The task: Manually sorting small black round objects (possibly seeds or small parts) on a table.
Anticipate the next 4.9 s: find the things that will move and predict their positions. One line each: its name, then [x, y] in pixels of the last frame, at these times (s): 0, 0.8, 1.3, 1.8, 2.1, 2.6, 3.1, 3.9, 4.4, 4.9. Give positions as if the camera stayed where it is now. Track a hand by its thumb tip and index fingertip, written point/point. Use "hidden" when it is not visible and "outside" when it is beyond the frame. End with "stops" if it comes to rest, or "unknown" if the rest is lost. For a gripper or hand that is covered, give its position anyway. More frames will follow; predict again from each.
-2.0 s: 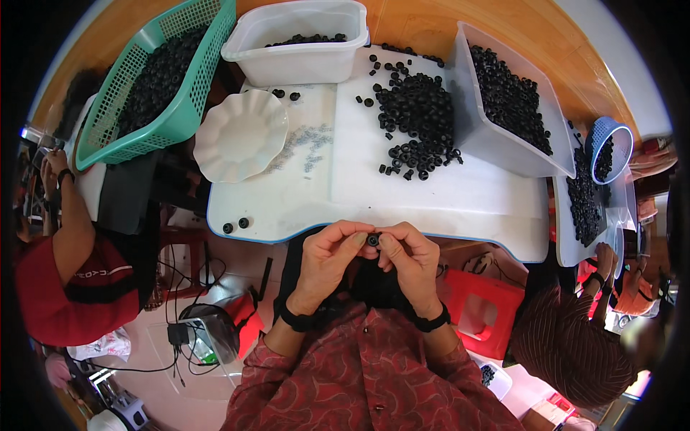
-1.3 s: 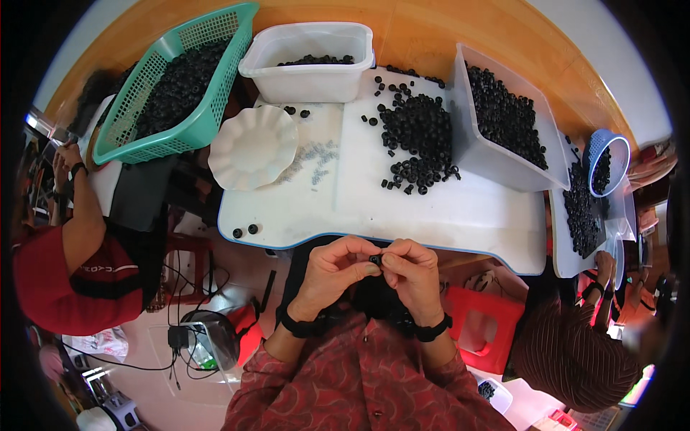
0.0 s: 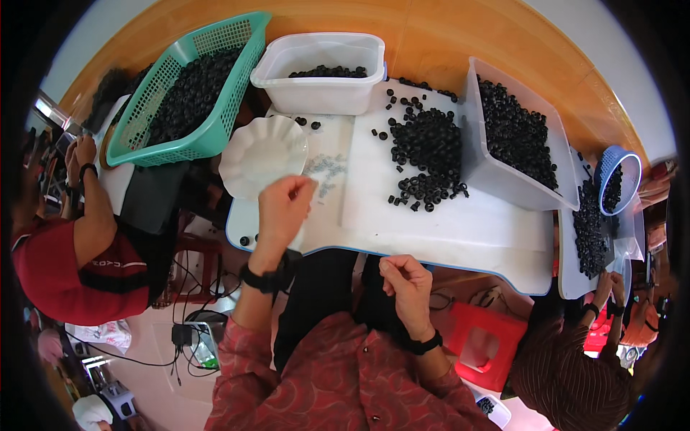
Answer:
left hand: [313, 186]/[312, 187] [332, 196]/[330, 187] [330, 197]/[329, 192] [320, 197]/[324, 190] [307, 199]/[309, 190] [307, 208]/[310, 198] [308, 206]/[310, 197] [342, 230]/[345, 223] [397, 210]/[399, 197] [410, 203]/[405, 194]
right hand: [385, 265]/[383, 264] [373, 266]/[374, 267] [373, 267]/[373, 267] [368, 266]/[368, 266] [356, 238]/[356, 232] [337, 203]/[339, 197] [342, 200]/[343, 201] [354, 230]/[350, 233] [421, 230]/[418, 228] [415, 232]/[413, 232]

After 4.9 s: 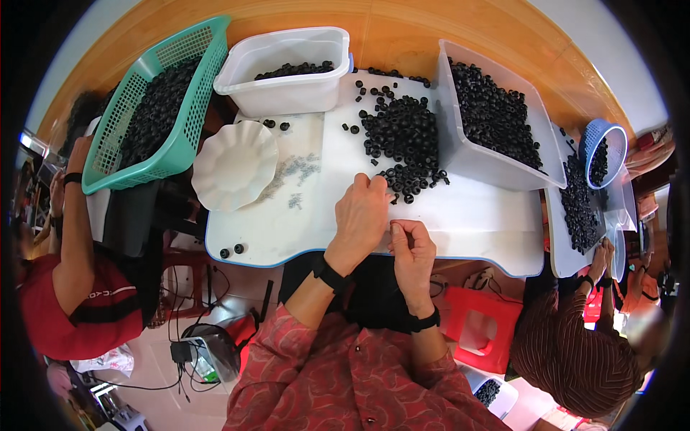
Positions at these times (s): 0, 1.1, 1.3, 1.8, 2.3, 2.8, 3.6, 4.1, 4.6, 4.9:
black round plastic cap: hidden [349, 228] [349, 232] [350, 238] [349, 249] stops
small black plastic cylinder: [394, 200] [394, 200] [394, 200] [394, 200] [394, 200] [394, 200] [401, 196] [391, 214] [364, 240] [356, 243]
left hand: [388, 197]/[382, 188] [343, 233]/[350, 217] [342, 236]/[349, 219] [343, 243]/[350, 226] [340, 253]/[350, 238] [343, 250]/[351, 238] stops
right hand: [397, 226]/[394, 226] [378, 237]/[378, 236] [371, 239]/[370, 236] [361, 242]/[360, 239] [358, 247]/[358, 246] [356, 247]/[357, 246] [399, 210]/[397, 202] [396, 218]/[394, 208] [370, 244]/[366, 233] [363, 246]/[358, 237]

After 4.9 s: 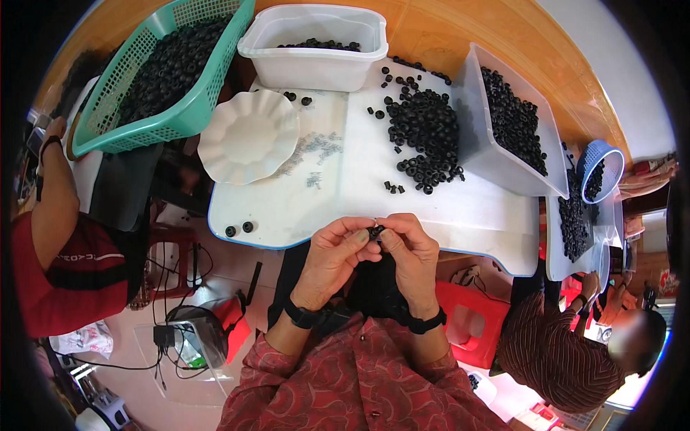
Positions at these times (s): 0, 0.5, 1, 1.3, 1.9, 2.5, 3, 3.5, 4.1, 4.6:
left hand: [360, 232]/[371, 222] [354, 234]/[365, 224] [358, 234]/[367, 222] [355, 237]/[367, 226] [346, 233]/[357, 221] [347, 234]/[358, 220] [349, 235]/[361, 221] [353, 236]/[363, 222] [356, 239]/[365, 224] [358, 241]/[365, 228]

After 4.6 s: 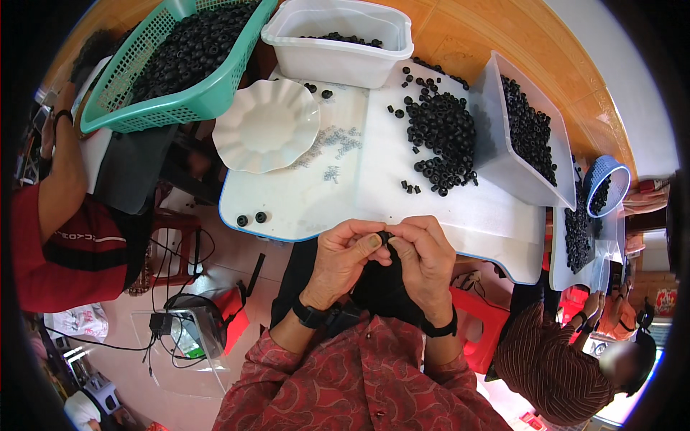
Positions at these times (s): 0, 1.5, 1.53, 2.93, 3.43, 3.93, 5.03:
left hand: [373, 238]/[381, 226] [368, 233]/[380, 224] [368, 233]/[380, 224] [380, 251]/[384, 239] [378, 249]/[381, 237] [384, 244]/[385, 228] [389, 270]/[394, 225]
right hand: [396, 238]/[394, 228] [395, 236]/[393, 227] [395, 236]/[393, 227] [397, 247]/[396, 236] [392, 249]/[391, 235] [383, 252]/[393, 226] [380, 254]/[393, 236]

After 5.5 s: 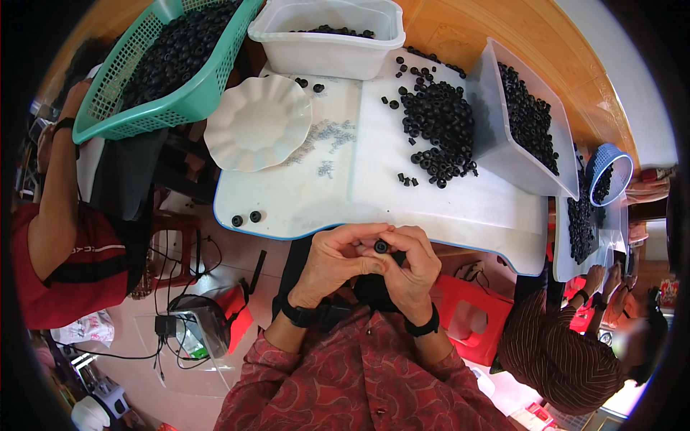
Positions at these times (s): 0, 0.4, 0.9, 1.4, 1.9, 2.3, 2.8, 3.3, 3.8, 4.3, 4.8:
black round plastic cap: [381, 247] [385, 250] [384, 253] [390, 250] [391, 250] [390, 249] [387, 246] [392, 250] [392, 252] [394, 254] [397, 259]
left hand: [383, 265]/[385, 225] [389, 273]/[391, 228] [389, 280]/[391, 231] [391, 265]/[391, 230] [390, 262]/[388, 244] [389, 255]/[388, 242] [384, 249]/[383, 241] [391, 261]/[388, 243] [392, 261]/[387, 238] [392, 267]/[387, 232] [399, 278]/[400, 235]
right hand: [374, 250]/[385, 234] [374, 254]/[389, 238] [372, 257]/[388, 241] [380, 256]/[397, 236] [383, 258]/[395, 237] [382, 258]/[394, 236] [380, 259]/[389, 235] [384, 259]/[394, 237] [383, 261]/[396, 240] [384, 263]/[394, 238] [389, 265]/[399, 244]

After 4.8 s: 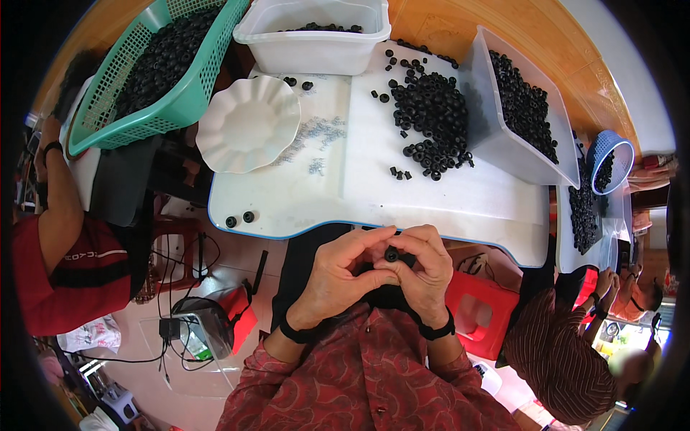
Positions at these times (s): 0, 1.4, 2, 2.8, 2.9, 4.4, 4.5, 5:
left hand: [393, 273]/[393, 230] [382, 260]/[385, 240] [380, 257]/[384, 236] [379, 257]/[382, 239] [379, 256]/[383, 239] [385, 255]/[385, 242] [385, 256]/[385, 243] [388, 263]/[392, 247]
right hand: [384, 261]/[392, 240] [399, 248]/[395, 237] [399, 247]/[395, 237] [395, 248]/[397, 237] [395, 247]/[396, 236] [382, 263]/[392, 240] [384, 262]/[393, 241] [388, 261]/[398, 242]

